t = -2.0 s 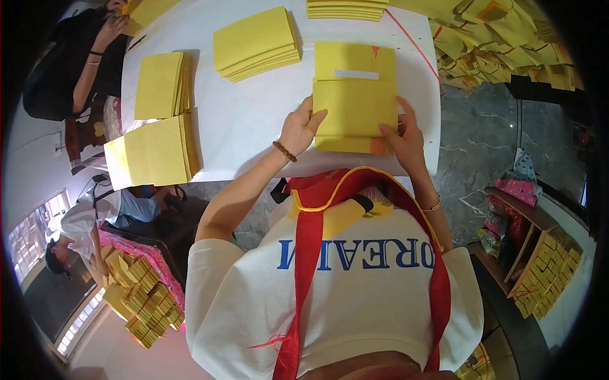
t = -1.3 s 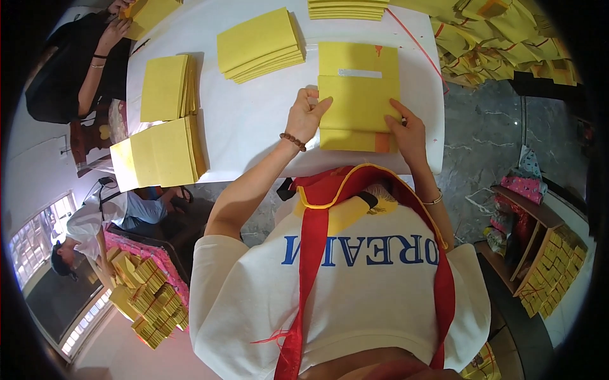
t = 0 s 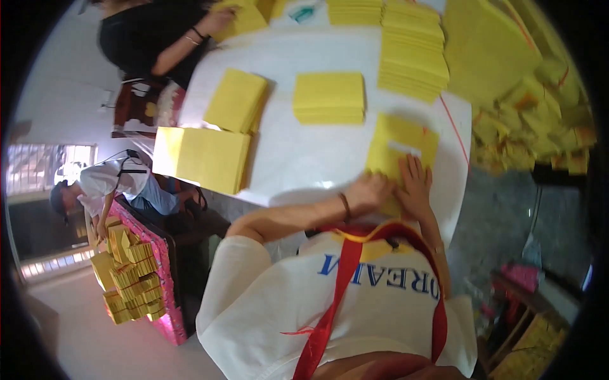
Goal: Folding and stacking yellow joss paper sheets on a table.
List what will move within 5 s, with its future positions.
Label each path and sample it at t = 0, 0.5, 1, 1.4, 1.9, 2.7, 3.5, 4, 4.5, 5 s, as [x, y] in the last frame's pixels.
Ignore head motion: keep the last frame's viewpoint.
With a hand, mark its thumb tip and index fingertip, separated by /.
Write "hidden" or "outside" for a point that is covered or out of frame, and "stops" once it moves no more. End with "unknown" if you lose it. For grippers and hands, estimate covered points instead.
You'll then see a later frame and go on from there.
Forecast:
folded yellow joss paper sheet: [395, 173] [400, 131] [334, 95] [328, 95] [332, 99] [333, 93] stops
pile of flat yellow joss paper: [400, 157] [400, 157] [400, 157] [400, 157] [400, 157] [400, 157] [398, 173] [398, 168] stops
left hand: [380, 197]/[391, 183] [367, 134]/[382, 116] [324, 108]/[333, 96] [321, 111]/[331, 97] [318, 109]/[299, 94] [305, 86]/[281, 87] [373, 185]/[365, 156] [377, 207]/[385, 185] [383, 200]/[384, 194] [380, 183]/[380, 178]
right hand: [392, 186]/[401, 160] [447, 163]/[444, 153] [373, 129]/[374, 115] [362, 108]/[368, 96] [351, 110]/[360, 93] [426, 131]/[429, 116] [438, 186]/[436, 173] [429, 192]/[425, 184] [430, 195]/[418, 190] [413, 196]/[415, 186]

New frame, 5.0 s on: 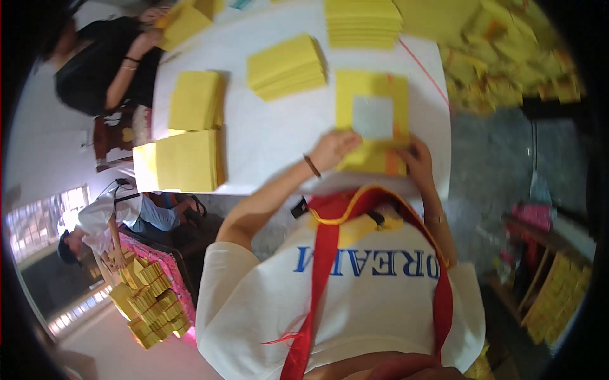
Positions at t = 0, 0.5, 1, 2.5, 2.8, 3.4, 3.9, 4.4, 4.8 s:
yellow joss paper sheet with silver foil: [372, 119] [376, 127] [369, 143] [370, 128] [371, 129] [369, 127] [367, 120] [312, 59] [286, 55]
left hand: [357, 143]/[357, 139] [345, 145]/[362, 127] [339, 162]/[350, 147] [347, 132]/[338, 136] [348, 126]/[335, 119] [374, 150]/[378, 128] [357, 152]/[366, 133] [304, 94]/[311, 68] [280, 75]/[286, 61]
right hand: [398, 151]/[399, 140] [406, 159]/[408, 151] [405, 169]/[404, 158] [393, 140]/[398, 130] [393, 139]/[398, 130] [368, 153]/[373, 129] [373, 145]/[376, 119] [418, 121]/[417, 112] [332, 93]/[327, 82]

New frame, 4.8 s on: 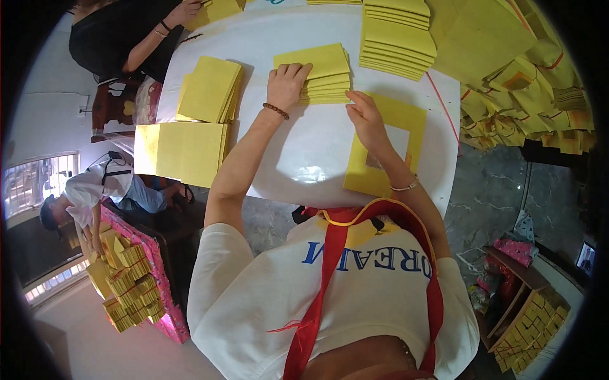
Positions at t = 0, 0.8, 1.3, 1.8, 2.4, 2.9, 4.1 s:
stack of folded yellow papers: [316, 80] [312, 80] [303, 80] [306, 82] [294, 67] [299, 85] [318, 70]
left hand: [299, 80]/[308, 67] [292, 79]/[283, 84] [291, 97]/[276, 70] [299, 107]/[284, 81] [280, 96]/[270, 68] [305, 110]/[280, 84] [292, 74]/[270, 76]
right hand: [350, 110]/[347, 97] [333, 81]/[346, 65] [330, 88]/[340, 60] [330, 100]/[331, 67] [318, 99]/[316, 85] [314, 111]/[318, 56] [333, 74]/[338, 70]

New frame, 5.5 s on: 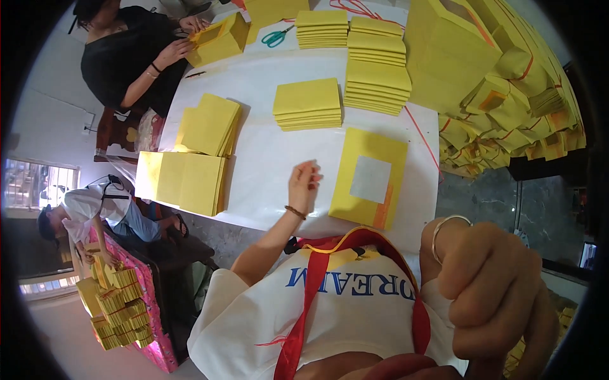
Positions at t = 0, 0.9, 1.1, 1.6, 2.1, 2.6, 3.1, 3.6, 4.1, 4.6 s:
left hand: [308, 166]/[310, 162] [337, 189]/[333, 174] [338, 189]/[335, 175] [332, 188]/[328, 176] [336, 188]/[333, 177] [344, 211]/[350, 197] [347, 216]/[352, 205] [350, 198]/[346, 198] stops
right hand: outside [397, 195]/[400, 182] [394, 193]/[397, 180] [396, 191]/[400, 179] [391, 187]/[398, 172] [394, 203]/[395, 193] [400, 203]/[394, 196] [401, 198]/[393, 195] stops

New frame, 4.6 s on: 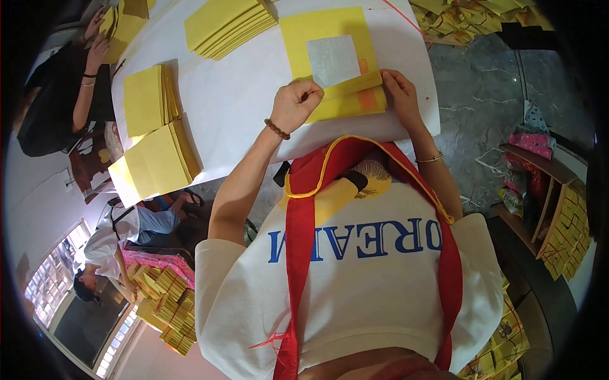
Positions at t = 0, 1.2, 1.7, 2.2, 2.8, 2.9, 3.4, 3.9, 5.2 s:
yellow joss paper sheet with silver foil: [333, 62] [339, 75] [340, 81] [335, 73] [334, 74] [332, 75] [335, 72] [309, 25] [223, 10]
left hand: [318, 95]/[317, 95] [297, 80]/[307, 68] [307, 94]/[304, 90] [305, 75]/[302, 84] [352, 91]/[346, 64] [351, 94]/[345, 66] [337, 103]/[340, 77] [295, 46]/[305, 20] [227, 49]/[226, 14]
right hand: [385, 74]/[375, 72] [383, 83]/[377, 64] [371, 101]/[369, 88] [367, 79]/[369, 64] [366, 77]/[369, 62] [364, 83]/[372, 61] [347, 121]/[347, 89] [484, 370]/[491, 341] unknown

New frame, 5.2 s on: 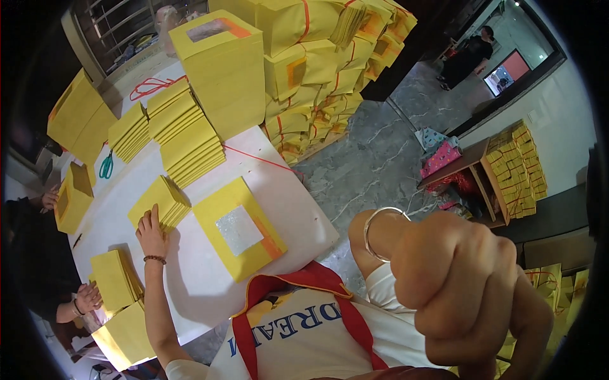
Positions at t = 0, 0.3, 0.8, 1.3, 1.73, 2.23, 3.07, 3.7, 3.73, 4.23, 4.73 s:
yellow joss paper sheet with silver foil: [239, 230] [239, 230] [239, 230] [236, 231] [236, 231] [236, 231] [236, 232] [243, 238] [243, 238] [244, 248] [242, 237]
left hand: [163, 235]/[153, 206] [160, 236]/[148, 207] [248, 264]/[241, 247] [250, 270]/[247, 262] [245, 264]/[243, 261] [243, 264]/[243, 263] [236, 257]/[240, 259] [236, 268]/[232, 248] [232, 266]/[231, 247] [233, 277]/[234, 268] [225, 249]/[226, 252]
right hand: [472, 378]/[488, 355] [303, 219]/[312, 205] [265, 227]/[262, 221] [266, 228]/[262, 226] [268, 219]/[262, 222] [268, 217]/[262, 220] [276, 214]/[266, 218] [274, 226]/[269, 219] [275, 226]/[269, 219] [287, 247]/[281, 244] [268, 225]/[269, 213]

